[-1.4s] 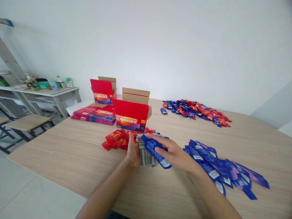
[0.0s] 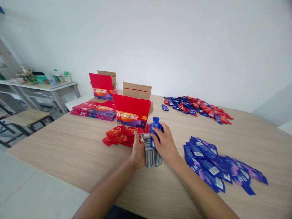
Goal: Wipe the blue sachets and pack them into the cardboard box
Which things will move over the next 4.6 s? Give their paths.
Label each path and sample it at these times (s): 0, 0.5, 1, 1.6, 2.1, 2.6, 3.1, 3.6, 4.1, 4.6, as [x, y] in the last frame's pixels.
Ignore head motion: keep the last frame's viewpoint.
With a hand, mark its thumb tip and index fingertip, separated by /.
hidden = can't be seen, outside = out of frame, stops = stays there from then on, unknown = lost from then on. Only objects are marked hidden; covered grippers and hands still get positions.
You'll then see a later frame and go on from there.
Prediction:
grey striped cloth: [151, 154] [142, 145] [147, 153] [143, 136] [149, 157] [154, 155] [152, 153] [153, 137] [147, 134] [159, 139]
blue sachet: [155, 132] [148, 140] [150, 142] [145, 153] [150, 145] [158, 132] [157, 128] [138, 137] [136, 141] [139, 138]
left hand: [138, 131]/[159, 133] [130, 130]/[152, 128] [136, 130]/[156, 129] [127, 130]/[148, 127] [138, 130]/[155, 129] [142, 132]/[164, 136] [139, 132]/[158, 132] [134, 133]/[145, 133] [126, 131]/[144, 128] [137, 133]/[148, 138]
right hand: [153, 134]/[151, 128] [147, 143]/[144, 139] [147, 142]/[147, 129] [142, 154]/[139, 138] [147, 140]/[146, 130] [154, 132]/[162, 117] [156, 133]/[158, 120] [143, 144]/[143, 135] [139, 150]/[141, 146] [142, 145]/[142, 141]

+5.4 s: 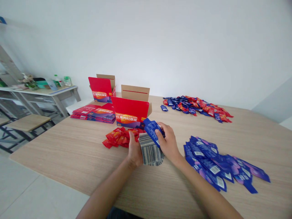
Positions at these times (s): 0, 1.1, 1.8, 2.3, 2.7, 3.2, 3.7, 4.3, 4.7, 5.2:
grey striped cloth: [150, 151] [157, 136] [144, 149] [143, 137] [144, 140] [145, 141] [143, 141] [142, 142] [144, 144] [149, 148]
blue sachet: [153, 132] [140, 139] [149, 136] [143, 141] [168, 126] [165, 121] [166, 121] [163, 138] [165, 143] hidden
left hand: [133, 131]/[157, 132] [129, 134]/[148, 131] [127, 132]/[152, 129] [123, 130]/[145, 125] [124, 128]/[144, 127] [126, 128]/[147, 128] [125, 128]/[144, 124] [124, 127]/[143, 123] [126, 127]/[145, 126] [132, 129]/[153, 131]
right hand: [157, 130]/[156, 123] [140, 150]/[139, 136] [139, 149]/[145, 131] [152, 158]/[140, 146] [174, 123]/[167, 117] [166, 123]/[169, 113] [168, 121]/[171, 120] [159, 132]/[157, 131] [172, 135]/[173, 137] [192, 141]/[195, 139]

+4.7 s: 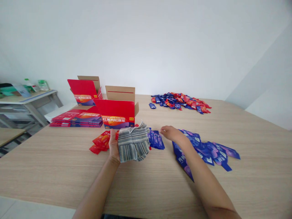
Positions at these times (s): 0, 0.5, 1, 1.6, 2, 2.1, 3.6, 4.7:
grey striped cloth: [133, 144] [139, 147] [147, 154] [148, 161] [140, 156] [139, 156] [143, 157] [139, 154]
blue sachet: hidden [181, 134] [180, 124] [144, 143] [135, 140] [136, 139] [143, 133] [143, 142]
left hand: [113, 129]/[133, 125] [120, 130]/[141, 130] [129, 133]/[151, 138] [132, 133]/[150, 136] [128, 133]/[145, 135] [128, 133]/[145, 135] [127, 133]/[148, 133] [125, 134]/[147, 133]
right hand: [161, 131]/[162, 133] [179, 134]/[182, 132] [180, 120]/[178, 116] [141, 137]/[137, 137] [136, 138]/[139, 133] [134, 141]/[138, 133] [140, 143]/[136, 129] [139, 149]/[140, 131]

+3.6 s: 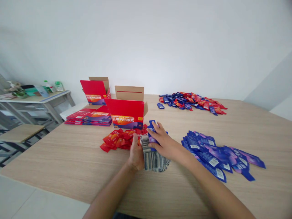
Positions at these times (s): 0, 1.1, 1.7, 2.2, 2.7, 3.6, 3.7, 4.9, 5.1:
grey striped cloth: [154, 158] [149, 155] [148, 153] [141, 144] [151, 157] [139, 139] [140, 137] [147, 135] [152, 136]
blue sachet: [153, 133] [152, 142] [149, 133] [147, 143] [150, 136] [145, 146] [144, 145] [139, 147] [139, 144]
left hand: [137, 133]/[159, 134] [134, 133]/[157, 134] [128, 132]/[152, 130] [126, 132]/[150, 129] [133, 132]/[155, 131] [122, 132]/[146, 128] [122, 132]/[146, 128] [124, 133]/[145, 128] [127, 134]/[148, 130]
right hand: [149, 144]/[146, 130] [148, 150]/[150, 132] [145, 143]/[146, 131] [143, 154]/[145, 140] [145, 145]/[147, 133] [142, 159]/[141, 143] [139, 162]/[140, 143] [145, 159]/[140, 144] [141, 157]/[141, 141]

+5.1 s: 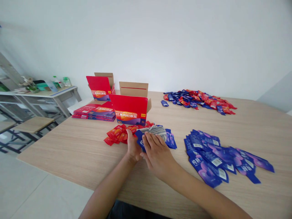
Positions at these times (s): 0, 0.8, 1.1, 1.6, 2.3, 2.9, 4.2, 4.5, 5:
grey striped cloth: [154, 132] [148, 138] [148, 137] [151, 149] [148, 150] [150, 151] [162, 145] [152, 131] [152, 132]
blue sachet: [141, 139] [150, 139] [153, 142] [155, 136] [146, 131] [149, 128] [146, 134] [143, 142] [143, 147]
left hand: [130, 129]/[150, 127] [131, 129]/[155, 127] [129, 129]/[154, 127] [133, 128]/[156, 127] [131, 127]/[154, 125] [133, 129]/[154, 126] [137, 131]/[156, 130] [128, 129]/[151, 126] [128, 128]/[150, 124]
right hand: [142, 152]/[143, 137] [149, 150]/[147, 135] [155, 151]/[148, 139] [155, 129]/[153, 120] [148, 137]/[143, 129] [148, 134]/[146, 128] [145, 138]/[145, 130] [140, 148]/[140, 134] [139, 156]/[138, 135]

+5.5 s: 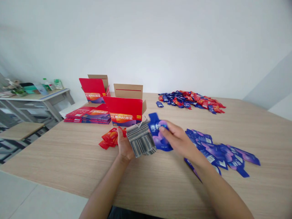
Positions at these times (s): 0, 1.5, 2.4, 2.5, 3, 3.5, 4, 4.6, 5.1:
grey striped cloth: [141, 140] [129, 136] [137, 141] [138, 143] [144, 146] [146, 146] [151, 151] [155, 134] [148, 132]
blue sachet: [159, 133] [152, 130] [154, 135] [157, 137] [165, 139] hidden hidden hidden hidden
blue sachet: hidden hidden hidden hidden hidden [187, 131] [154, 128] [137, 138] [134, 138]
left hand: [120, 128]/[141, 124] [111, 126]/[128, 120] [121, 126]/[136, 125] [124, 126]/[138, 126] [132, 129]/[143, 131] [130, 128]/[146, 131] [134, 130]/[153, 133] [124, 132]/[142, 129] [119, 132]/[138, 125]
right hand: [159, 129]/[155, 132] [152, 128]/[152, 119] [154, 131]/[150, 127] [154, 131]/[151, 131] [180, 135]/[183, 132] [183, 129]/[185, 127] [159, 124]/[155, 122] [132, 155]/[134, 134] [134, 155]/[132, 137]

